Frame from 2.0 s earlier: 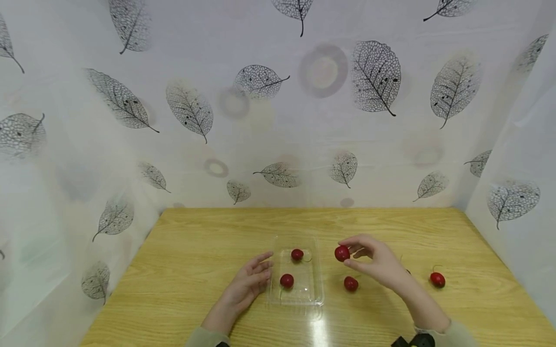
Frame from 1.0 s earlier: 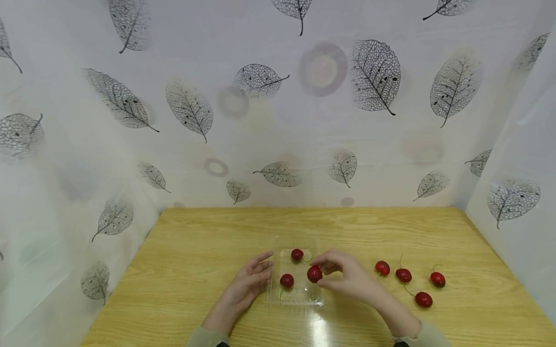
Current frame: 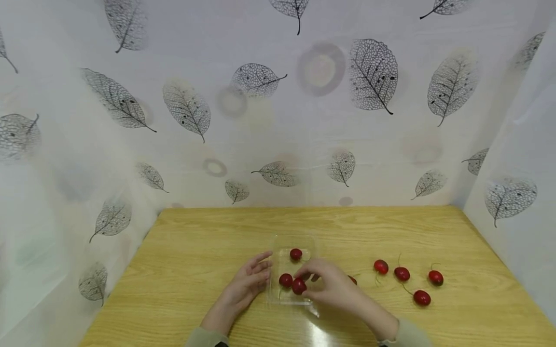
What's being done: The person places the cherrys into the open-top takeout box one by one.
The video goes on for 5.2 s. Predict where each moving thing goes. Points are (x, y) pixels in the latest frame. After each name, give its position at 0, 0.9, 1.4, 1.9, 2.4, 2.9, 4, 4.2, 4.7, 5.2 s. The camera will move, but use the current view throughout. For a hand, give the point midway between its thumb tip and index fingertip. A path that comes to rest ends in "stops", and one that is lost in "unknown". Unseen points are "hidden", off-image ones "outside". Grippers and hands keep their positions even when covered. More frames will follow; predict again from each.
right hand: (298, 287) (297, 286) (299, 283) (312, 272) (328, 262) (350, 255) (394, 250) (401, 250) (415, 252) (432, 261)

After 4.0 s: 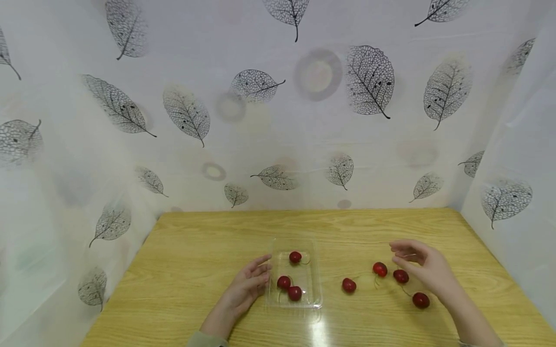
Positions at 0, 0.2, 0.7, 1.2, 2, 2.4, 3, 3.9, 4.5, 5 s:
red cherry: (434, 280) (434, 280) (434, 280) (434, 280) (434, 280) (434, 280) (434, 278) (434, 278) (429, 275) (421, 272)
right hand: (392, 252) (399, 252) (414, 254) (431, 263) (440, 271) (439, 275) (435, 278) (435, 277) (429, 274) (423, 271)

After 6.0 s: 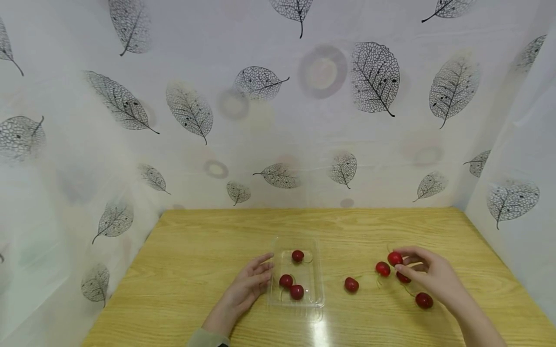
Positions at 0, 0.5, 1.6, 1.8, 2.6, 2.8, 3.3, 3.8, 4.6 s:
red cherry: (395, 258) (379, 254) (347, 255) (342, 257) (316, 268) (312, 270) (304, 275) (299, 279) (296, 281)
right hand: (395, 260) (380, 254) (347, 256) (342, 257) (315, 269) (311, 271) (302, 277) (299, 282) (299, 283)

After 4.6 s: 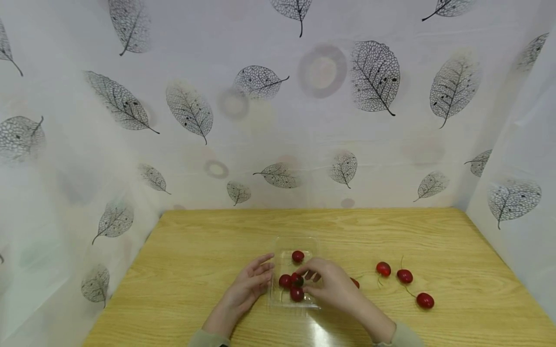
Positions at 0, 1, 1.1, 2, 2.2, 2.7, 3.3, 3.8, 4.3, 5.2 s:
red cherry: (297, 280) (284, 268) stops
right hand: (300, 283) (305, 275) (306, 274) (333, 266) (338, 265) (356, 262) (378, 262) (392, 264) (407, 269) (423, 281)

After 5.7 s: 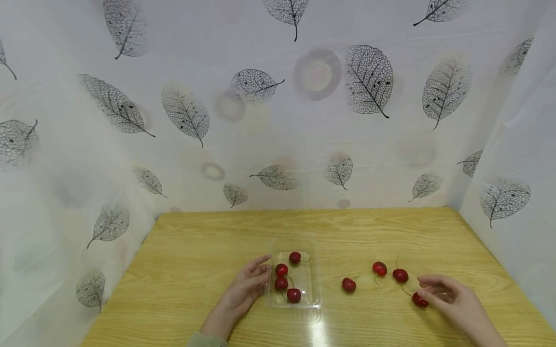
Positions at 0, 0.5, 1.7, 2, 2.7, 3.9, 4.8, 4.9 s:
red cherry: (420, 300) (420, 300) (419, 298) (418, 298) (417, 291) (389, 272) (370, 262) (368, 261)
right hand: (420, 286) (422, 289) (419, 298) (419, 298) (417, 291) (389, 273) (371, 263) (368, 263)

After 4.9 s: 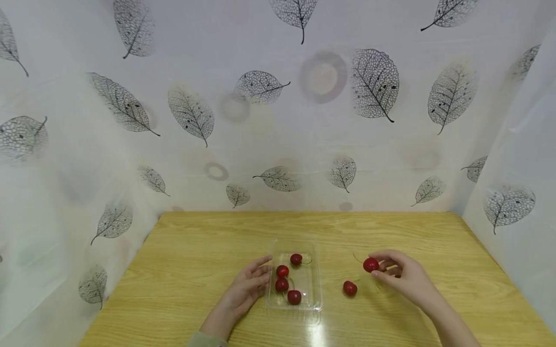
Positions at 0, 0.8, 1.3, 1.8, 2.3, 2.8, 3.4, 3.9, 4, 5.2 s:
red cherry: (371, 265) (349, 259) (335, 263) (321, 269) (311, 276) (305, 279) (304, 282) (306, 290) stops
right hand: (371, 266) (349, 260) (334, 263) (320, 270) (310, 277) (305, 280) (303, 283) (303, 284) (303, 284) (316, 274)

